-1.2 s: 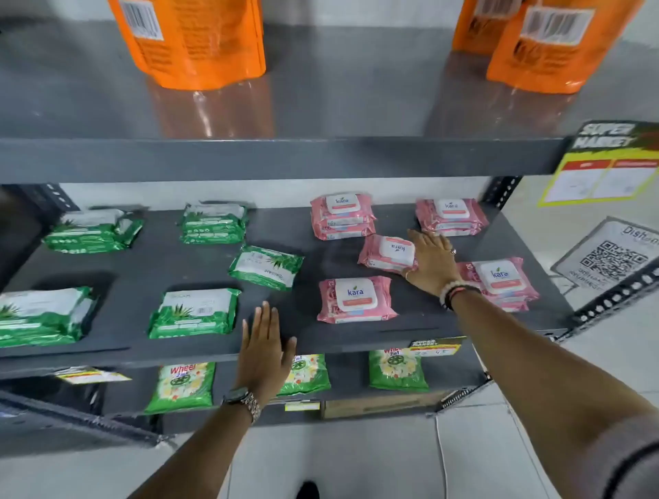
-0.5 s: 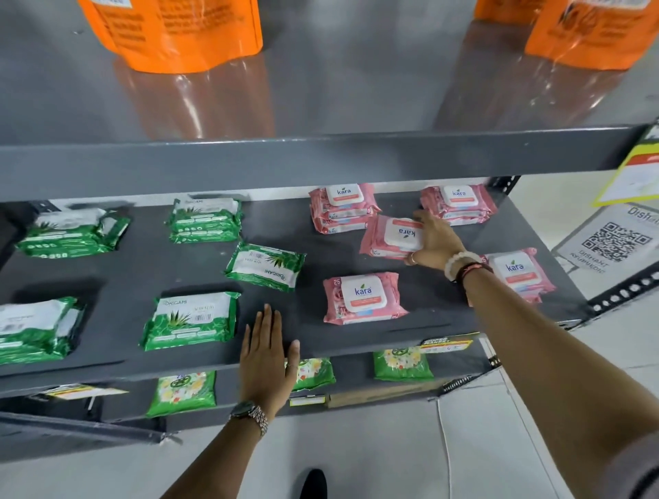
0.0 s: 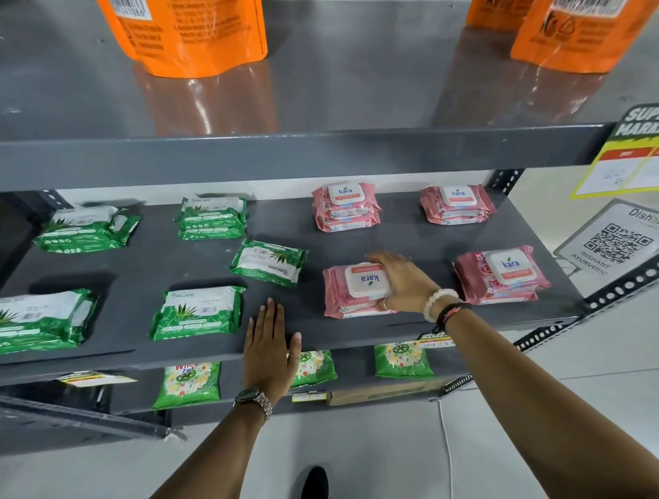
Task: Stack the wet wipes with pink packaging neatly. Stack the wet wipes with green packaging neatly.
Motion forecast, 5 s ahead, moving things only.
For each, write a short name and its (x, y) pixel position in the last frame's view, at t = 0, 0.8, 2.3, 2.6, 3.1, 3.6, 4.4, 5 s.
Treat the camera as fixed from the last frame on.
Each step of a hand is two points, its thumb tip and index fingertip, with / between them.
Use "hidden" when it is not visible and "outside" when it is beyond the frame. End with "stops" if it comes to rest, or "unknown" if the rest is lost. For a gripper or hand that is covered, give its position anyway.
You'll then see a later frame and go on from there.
green wet wipes pack: (269, 262) (269, 262) (269, 262) (262, 263) (230, 270) (179, 314) (187, 306) (178, 309)
left hand: (295, 333)/(278, 309) (294, 332)/(278, 309) (221, 336)/(204, 306) (134, 341)/(123, 322) (133, 344)/(133, 320) stops
right hand: (378, 310)/(370, 260) (351, 262)/(383, 247) (302, 280)/(308, 237) (256, 279)/(271, 243) (215, 295)/(234, 246) (165, 338)/(181, 280) (195, 292)/(186, 260) (164, 333)/(190, 284)

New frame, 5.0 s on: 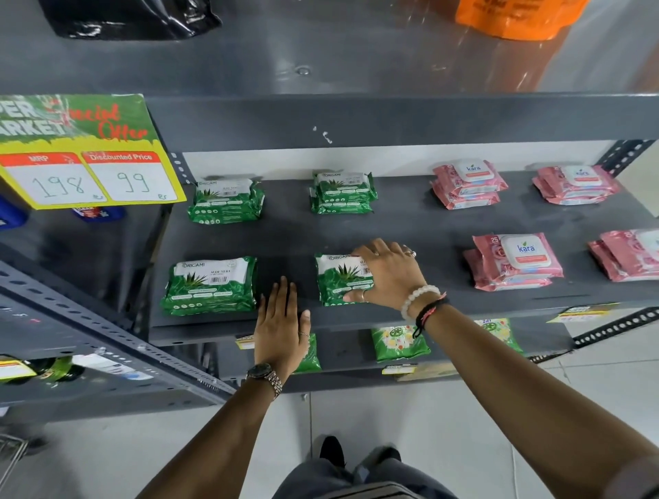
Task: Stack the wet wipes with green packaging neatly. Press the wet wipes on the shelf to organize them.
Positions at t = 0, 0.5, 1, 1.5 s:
green wet wipes pack: (352, 277) (355, 276) (367, 274) (367, 274)
left hand: (303, 311)/(290, 290) (305, 310)/(290, 290) (362, 262)/(342, 235) (385, 263)/(367, 242)
right hand: (346, 298)/(357, 254) (348, 299)/(357, 255) (463, 239)/(477, 212) (499, 238)/(503, 222)

